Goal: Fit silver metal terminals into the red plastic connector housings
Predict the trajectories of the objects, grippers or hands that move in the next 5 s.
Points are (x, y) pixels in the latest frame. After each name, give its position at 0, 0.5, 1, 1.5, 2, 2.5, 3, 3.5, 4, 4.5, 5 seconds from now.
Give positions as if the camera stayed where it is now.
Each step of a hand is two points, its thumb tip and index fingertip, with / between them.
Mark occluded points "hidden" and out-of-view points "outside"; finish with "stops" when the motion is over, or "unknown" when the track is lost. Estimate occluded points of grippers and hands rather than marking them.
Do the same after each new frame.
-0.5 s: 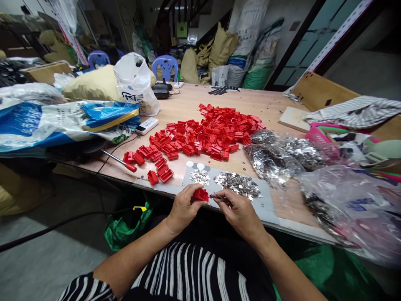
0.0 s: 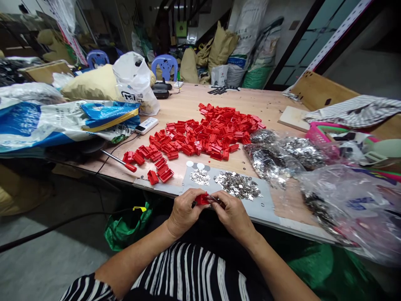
red plastic connector housing: (202, 199) (202, 200) (205, 205) (201, 206) (190, 194) (191, 193) (193, 189) (201, 197) (201, 196) (200, 193) (200, 191)
small yellow-handled pick tool: (217, 201) (223, 200) (221, 202) (218, 206) (218, 198) (218, 191) (218, 185) (216, 190) (214, 192) (222, 192) (212, 199)
silver metal terminal: hidden hidden hidden hidden hidden hidden (206, 185) (205, 190) (206, 189) (209, 188) (205, 197)
left hand: (206, 204)/(208, 194) (208, 205)/(207, 195) (211, 210)/(211, 201) (207, 214)/(201, 200) (198, 199)/(191, 189) (199, 198)/(193, 188) (199, 196)/(196, 180) (207, 204)/(204, 187) (205, 201)/(201, 186) (204, 197)/(202, 182) (202, 192)/(203, 178)
right hand: (212, 201)/(207, 202) (212, 198)/(214, 198) (210, 202)/(212, 199) (209, 205)/(208, 201) (211, 184)/(210, 184) (210, 184)/(209, 184) (207, 185)/(205, 185) (210, 189)/(208, 191) (209, 190)/(205, 191) (214, 189)/(209, 188) (208, 199)/(202, 199)

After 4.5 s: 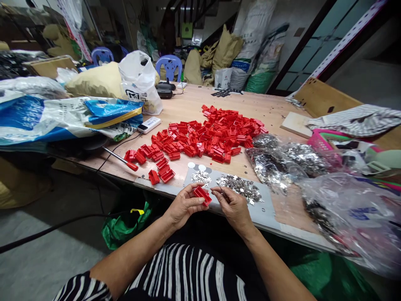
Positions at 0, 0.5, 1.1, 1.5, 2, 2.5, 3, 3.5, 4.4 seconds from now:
red plastic connector housing: (201, 196) (202, 193) (196, 191) (194, 193) (195, 192) (195, 192) (194, 192) (198, 197) (181, 181)
small yellow-handled pick tool: (224, 195) (214, 201) (219, 197) (211, 200) (208, 201) (204, 200) (217, 199) hidden hidden
silver metal terminal: (211, 191) (206, 200) hidden hidden hidden hidden hidden hidden hidden
left hand: (205, 199)/(204, 185) (204, 194)/(204, 181) (203, 200)/(199, 185) (199, 200)/(203, 188) (198, 199)/(202, 188) (200, 199)/(201, 188) (200, 199)/(199, 188) (196, 190)/(194, 193) (182, 185)/(184, 184)
right hand: (215, 191)/(210, 191) (210, 201)/(203, 201) (215, 199)/(210, 191) (209, 201)/(205, 197) (208, 201)/(203, 200) (205, 200)/(201, 201) (216, 199)/(210, 196) (207, 203)/(200, 189) (223, 185)/(222, 184)

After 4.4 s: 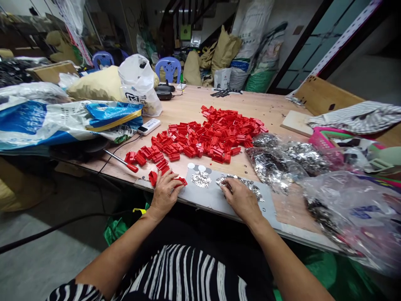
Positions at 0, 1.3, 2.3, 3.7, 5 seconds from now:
red plastic connector housing: hidden (200, 175) (197, 196) stops
left hand: (182, 186)/(184, 185) (192, 192)/(196, 179) (198, 196)/(197, 185) stops
right hand: (223, 186)/(222, 184) (205, 173)/(209, 174) (219, 181)/(220, 180) (222, 186)/(219, 186) (222, 178)/(221, 175)

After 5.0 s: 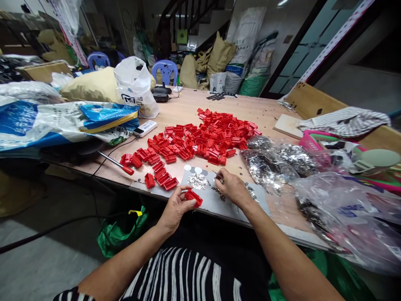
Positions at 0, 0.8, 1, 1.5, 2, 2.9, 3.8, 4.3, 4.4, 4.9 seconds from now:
red plastic connector housing: (194, 198) (197, 201) (197, 202) (199, 204) (200, 209) (201, 211) (198, 203) (190, 198) stops
small yellow-handled pick tool: (219, 179) (219, 199) (217, 203) (221, 202) (216, 206) (220, 204) (216, 201) (214, 193) (213, 192) (211, 185)
silver metal terminal: (215, 173) (206, 198) (205, 202) (206, 199) (206, 203) hidden hidden hidden hidden hidden
left hand: (196, 199)/(192, 188) (197, 205)/(199, 194) (196, 206)/(200, 195) (197, 200)/(202, 190) (199, 200)/(205, 205) (202, 202)/(202, 202) (204, 208)/(203, 197) (196, 202)/(194, 190) stops
right hand: (218, 180)/(217, 177) (210, 198)/(209, 200) (208, 201)/(207, 204) (212, 201)/(210, 201) (210, 204)/(204, 206) (209, 205)/(212, 206) (206, 199)/(208, 200) (203, 184)/(202, 183) (203, 184)/(203, 184) (209, 185)/(207, 184)

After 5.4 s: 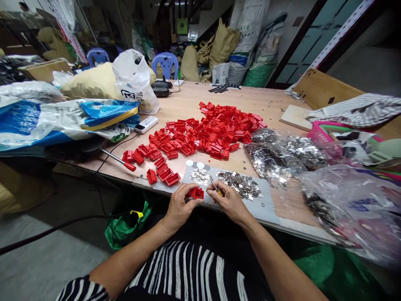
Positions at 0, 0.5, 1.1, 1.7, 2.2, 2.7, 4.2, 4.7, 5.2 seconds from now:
small yellow-handled pick tool: (218, 191) (217, 195) (219, 196) (215, 204) (212, 203) (214, 203) hidden hidden hidden
left hand: (203, 199)/(200, 187) (207, 201)/(205, 190) (206, 199)/(203, 187) (205, 201)/(210, 187) (206, 202)/(209, 190) (205, 203)/(207, 192) (196, 187)/(202, 190) (195, 187)/(201, 191) (192, 186)/(199, 189)
right hand: (208, 190)/(208, 193) (207, 193)/(210, 196) (207, 193)/(211, 197) (215, 204)/(211, 203) (214, 203)/(209, 204) (213, 202)/(210, 205) (211, 204)/(202, 189) (211, 203)/(201, 191) (207, 200)/(198, 191)

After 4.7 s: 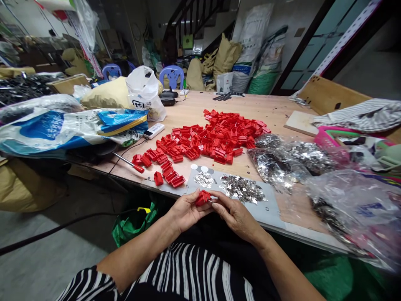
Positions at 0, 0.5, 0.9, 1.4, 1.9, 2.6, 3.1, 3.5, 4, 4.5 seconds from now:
red plastic connector housing: (203, 198) (200, 196) (201, 197) (169, 196) hidden hidden hidden hidden hidden hidden
bunch of red connector housings: (169, 176) (169, 176) (169, 176) (169, 176) (169, 176) (164, 175) (163, 174) (160, 178) (137, 198) hidden
left hand: (199, 189)/(205, 192) (196, 188)/(202, 191) (196, 190)/(201, 192) (172, 191)/(171, 196) (148, 202)/(144, 190) (172, 216)/(168, 201) (155, 195)/(152, 188) (155, 183)/(155, 177) (128, 201)/(133, 202) (138, 206)/(140, 205)
right hand: (214, 204)/(204, 192) (210, 200)/(201, 192) (204, 200)/(203, 197) (194, 197)/(191, 194) (182, 192)/(173, 171) (170, 189)/(162, 169) (169, 187)/(163, 173) (166, 188)/(161, 178) (142, 205)/(138, 198) (149, 196)/(144, 187)

